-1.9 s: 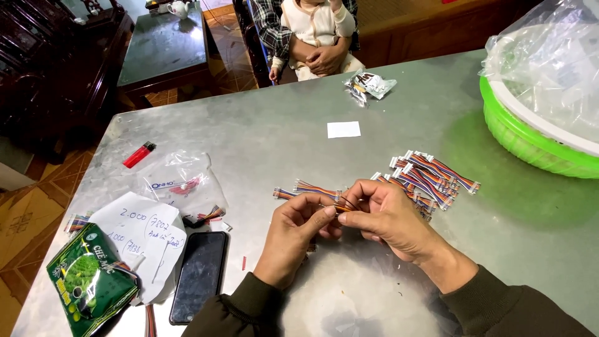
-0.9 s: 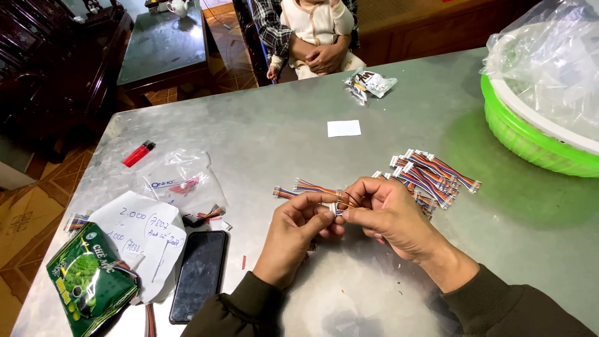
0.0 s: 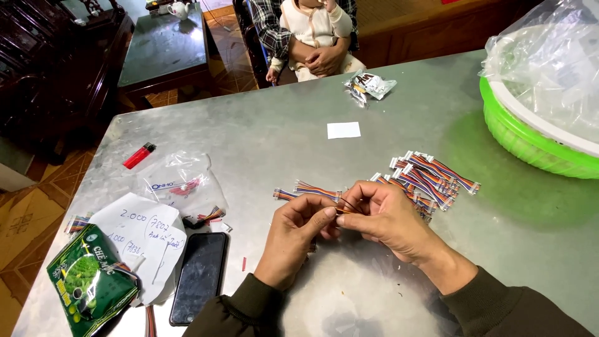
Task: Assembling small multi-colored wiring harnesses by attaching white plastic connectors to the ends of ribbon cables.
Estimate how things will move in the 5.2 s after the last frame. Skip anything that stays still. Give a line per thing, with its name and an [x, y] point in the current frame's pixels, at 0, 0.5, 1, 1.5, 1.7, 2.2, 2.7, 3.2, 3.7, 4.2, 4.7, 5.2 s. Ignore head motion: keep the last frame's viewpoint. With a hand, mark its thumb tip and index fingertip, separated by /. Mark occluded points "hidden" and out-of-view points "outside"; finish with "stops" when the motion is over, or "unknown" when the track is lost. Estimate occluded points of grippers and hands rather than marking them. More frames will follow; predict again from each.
left hand: [334, 210]/[337, 212] [333, 212]/[342, 203] [331, 212]/[340, 198] [331, 213]/[339, 205] [333, 208]/[336, 213] [332, 211]/[342, 202] stops

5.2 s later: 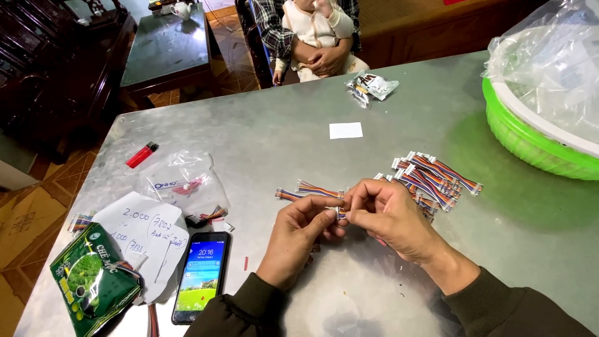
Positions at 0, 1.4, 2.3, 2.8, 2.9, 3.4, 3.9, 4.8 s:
multicolored ribbon cable: [319, 189] [332, 200] [346, 192] [357, 180] [356, 184] [342, 191] [363, 192] [351, 196]
small white plastic connector: hidden [330, 215] [330, 215] [330, 215] [330, 215] hidden hidden [328, 202]
left hand: [334, 211]/[343, 206] [320, 218]/[308, 186] [325, 219]/[310, 189] [329, 206]/[313, 185] [335, 207]/[331, 200] [331, 208]/[333, 217] [331, 221]/[335, 217] [325, 205]/[330, 193]
right hand: [348, 216]/[358, 217] [353, 218]/[350, 214] [362, 195]/[362, 197] [355, 190]/[355, 185] [351, 195]/[352, 192] [343, 200]/[343, 197] [353, 193]/[357, 197] [342, 209]/[344, 205]

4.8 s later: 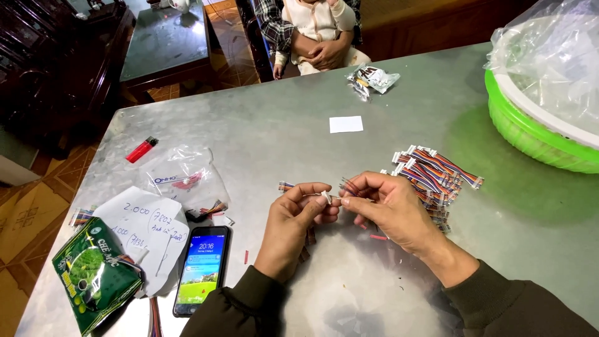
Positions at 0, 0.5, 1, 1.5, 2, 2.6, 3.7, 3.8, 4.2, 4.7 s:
multicolored ribbon cable: [350, 190] [347, 198] stops
left hand: [323, 199]/[329, 187] [325, 200]/[330, 188] [326, 202]/[333, 193] [326, 204]/[335, 192] [331, 201]/[335, 195] [335, 208]/[338, 192] [334, 209]/[339, 190] [331, 208]/[337, 190] [327, 209]/[335, 192] [334, 207]/[338, 192]
right hand: [341, 204]/[343, 199] [341, 211]/[345, 209] [341, 213]/[343, 212] [339, 215]/[339, 212] [339, 207]/[338, 204] [340, 213]/[345, 208] [339, 213]/[347, 211] [338, 214]/[346, 212] [340, 206]/[343, 209] [343, 208]/[347, 206]

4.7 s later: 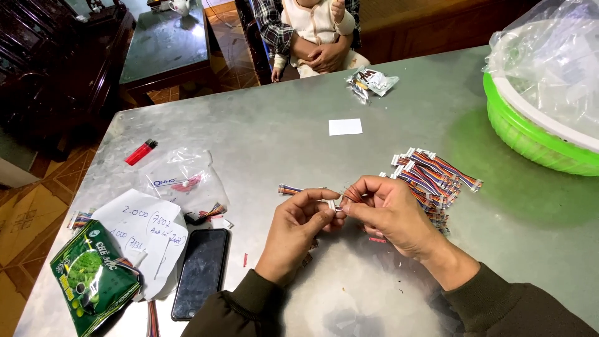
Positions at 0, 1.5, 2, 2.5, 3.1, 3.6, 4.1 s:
left hand: [333, 210]/[337, 195] [334, 213]/[337, 197] [334, 213]/[341, 201] [335, 206]/[337, 211] [331, 209]/[341, 197] [331, 208]/[340, 201] [335, 206]/[340, 205]

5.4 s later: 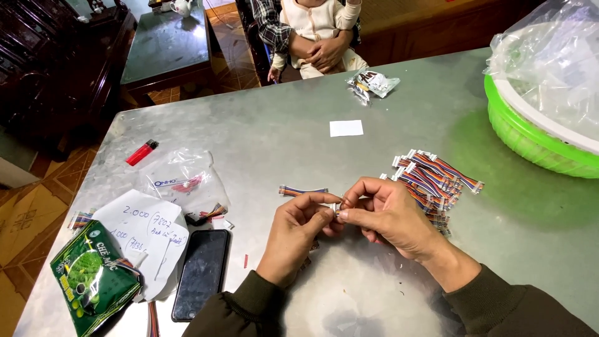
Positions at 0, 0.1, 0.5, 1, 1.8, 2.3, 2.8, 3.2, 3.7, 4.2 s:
multicolored ribbon cable: [346, 208] [346, 208] [346, 210] [346, 210] [346, 211] [346, 212] [346, 212] [376, 201] hidden hidden
multicolored ribbon cable: [302, 191] [302, 191] [302, 191] [302, 191] [302, 191] [302, 191] [302, 191] [309, 194] [304, 191] [313, 181]
multicolored ribbon cable: hidden hidden hidden hidden hidden hidden hidden [299, 250] [315, 224] [325, 207]
multicolored ribbon cable: hidden hidden hidden hidden hidden hidden hidden [310, 224] [321, 205] [341, 191]
small white plastic connector: [336, 209] [337, 208] [338, 211] [337, 208] [337, 208] [337, 210] [337, 211] [355, 198] hidden hidden
left hand: [331, 210]/[340, 204] [333, 208]/[340, 205] [336, 206]/[338, 210] [333, 209]/[344, 201] [332, 207]/[340, 203] [333, 209]/[342, 202] [333, 209]/[343, 205] [290, 189]/[292, 194] [271, 197]/[288, 179] [301, 215]/[274, 182]
right hand: [340, 214]/[348, 212] [341, 209]/[351, 212] [342, 212]/[352, 214] [347, 214]/[356, 214] [343, 206]/[350, 209] [342, 213]/[355, 217] [343, 215]/[351, 217] [365, 203]/[363, 201] [336, 228]/[331, 223] [339, 233]/[335, 227]

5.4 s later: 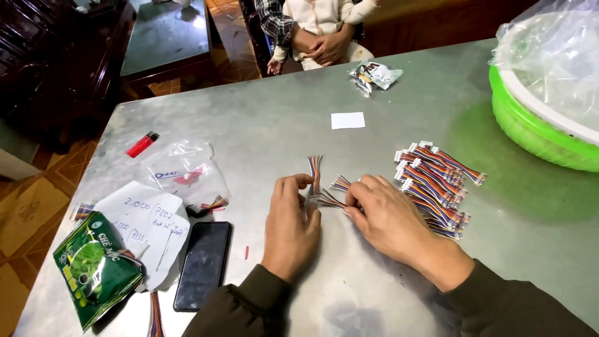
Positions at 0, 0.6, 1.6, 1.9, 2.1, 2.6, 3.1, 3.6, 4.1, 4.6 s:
multicolored ribbon cable: [331, 200] [346, 176] [366, 191] [366, 189] [366, 184] [360, 192] [362, 189] [359, 191] stops
small white plastic connector: hidden [310, 200] hidden hidden hidden [339, 193] [333, 195] [337, 198] stops
left hand: [310, 213]/[311, 184] [269, 184]/[266, 167] [338, 209]/[323, 195] [316, 204]/[306, 199] [313, 194]/[307, 195] [332, 198]/[333, 192] [331, 194]/[337, 184] [331, 197]/[337, 192] [338, 198]/[339, 189] [338, 204]/[341, 187]
right hand: [352, 211]/[353, 208] [361, 188]/[360, 187] [354, 182]/[353, 182] [349, 196]/[350, 192] [349, 197]/[349, 195] [348, 200]/[347, 196] [344, 199]/[344, 197] [342, 206]/[343, 200] [344, 200]/[345, 199] [348, 201]/[351, 198]

